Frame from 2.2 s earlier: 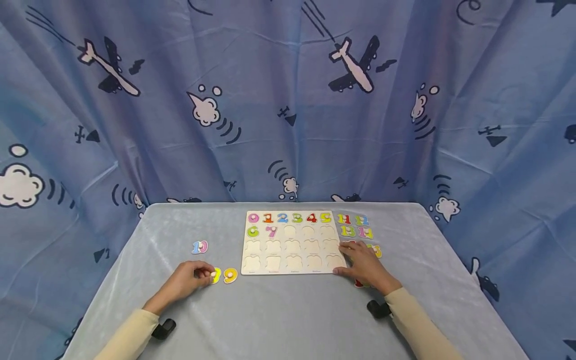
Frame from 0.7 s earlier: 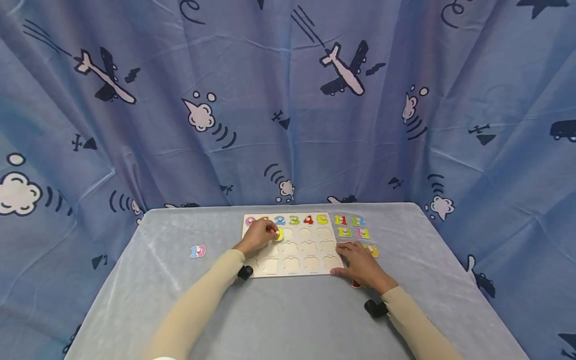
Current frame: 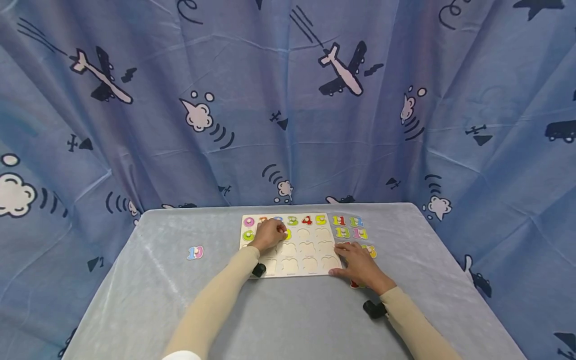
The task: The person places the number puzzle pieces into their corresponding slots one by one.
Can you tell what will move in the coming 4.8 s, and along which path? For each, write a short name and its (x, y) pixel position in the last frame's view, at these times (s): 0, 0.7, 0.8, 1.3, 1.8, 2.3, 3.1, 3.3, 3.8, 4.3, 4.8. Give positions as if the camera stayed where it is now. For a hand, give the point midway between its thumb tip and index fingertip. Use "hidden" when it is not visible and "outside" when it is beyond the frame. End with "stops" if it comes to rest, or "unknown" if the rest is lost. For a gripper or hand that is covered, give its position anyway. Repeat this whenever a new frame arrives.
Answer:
orange number 9 piece: (226, 279) (226, 279) (226, 279) (228, 278) (230, 274) (281, 236) (304, 234) stops
left hand: (296, 233) (267, 234) (261, 240) (238, 279) (242, 272) (294, 238) (314, 232) (314, 233) (311, 234) (287, 225) (250, 233)

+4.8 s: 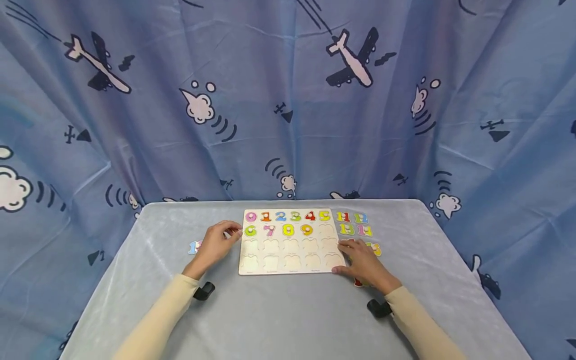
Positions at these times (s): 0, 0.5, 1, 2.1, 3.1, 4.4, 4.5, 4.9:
blue and pink number 10 piece: (195, 247) (195, 247) (198, 246) (291, 227) (327, 232) stops
left hand: (253, 229) (209, 233) (208, 245) (302, 227) (338, 230) (288, 243) (278, 246) (253, 258)

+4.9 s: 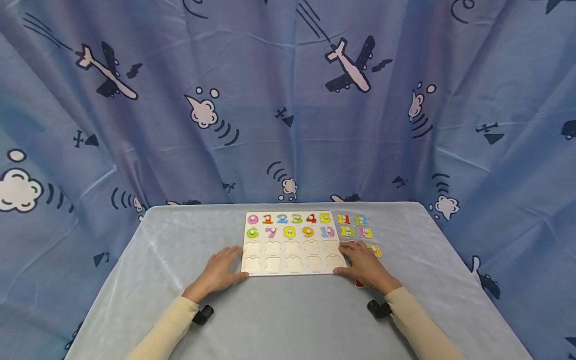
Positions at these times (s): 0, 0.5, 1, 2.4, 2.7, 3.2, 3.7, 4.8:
yellow and red number 11 piece: (343, 219) (343, 219) (343, 219) (329, 218) (299, 222) (260, 242) (253, 246) (253, 248)
right hand: (345, 259) (346, 259) (356, 230) (336, 217) (308, 224) (270, 242) (264, 247) (342, 211)

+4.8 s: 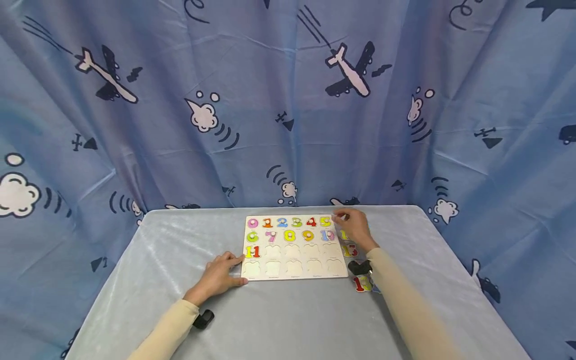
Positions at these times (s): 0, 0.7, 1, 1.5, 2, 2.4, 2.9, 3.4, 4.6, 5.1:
green and blue number 12 piece: (361, 223) (361, 223) (362, 225) (363, 219) (331, 221) (292, 244) (274, 250) stops
right hand: (342, 215) (376, 223) (372, 224) (372, 217) (340, 223) (300, 244) (283, 250) (286, 245) (359, 231) (357, 231)

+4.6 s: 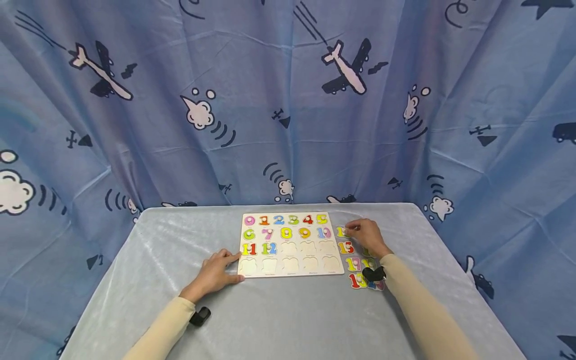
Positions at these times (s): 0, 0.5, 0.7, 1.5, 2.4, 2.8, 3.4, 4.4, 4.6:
yellow and green number 13 piece: (344, 232) (343, 231) (341, 228) (295, 245) (289, 248) stops
pink and yellow number 14 piece: (362, 234) (362, 234) (362, 234) (362, 234) (362, 234) (362, 233) (362, 233) (349, 233) (338, 235)
right hand: (355, 229) (354, 229) (350, 227) (305, 244) (305, 239) (343, 223) (371, 229) (360, 231) (349, 234)

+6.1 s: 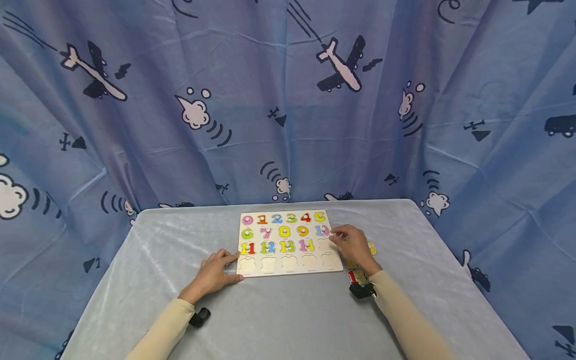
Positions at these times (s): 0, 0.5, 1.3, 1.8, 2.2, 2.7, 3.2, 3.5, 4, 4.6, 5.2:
yellow and red number 15 piece: (344, 244) (343, 244) (329, 243) stops
green and orange number 16 piece: (372, 248) (372, 248) (372, 248) (372, 248) (372, 248) (368, 246) (350, 238) (311, 242) (254, 261) (247, 265) (246, 265)
right hand: (340, 234) (355, 241) (342, 242) (337, 243) (342, 239) (373, 243) (360, 239) (320, 241) (264, 263) (264, 260) (354, 254)

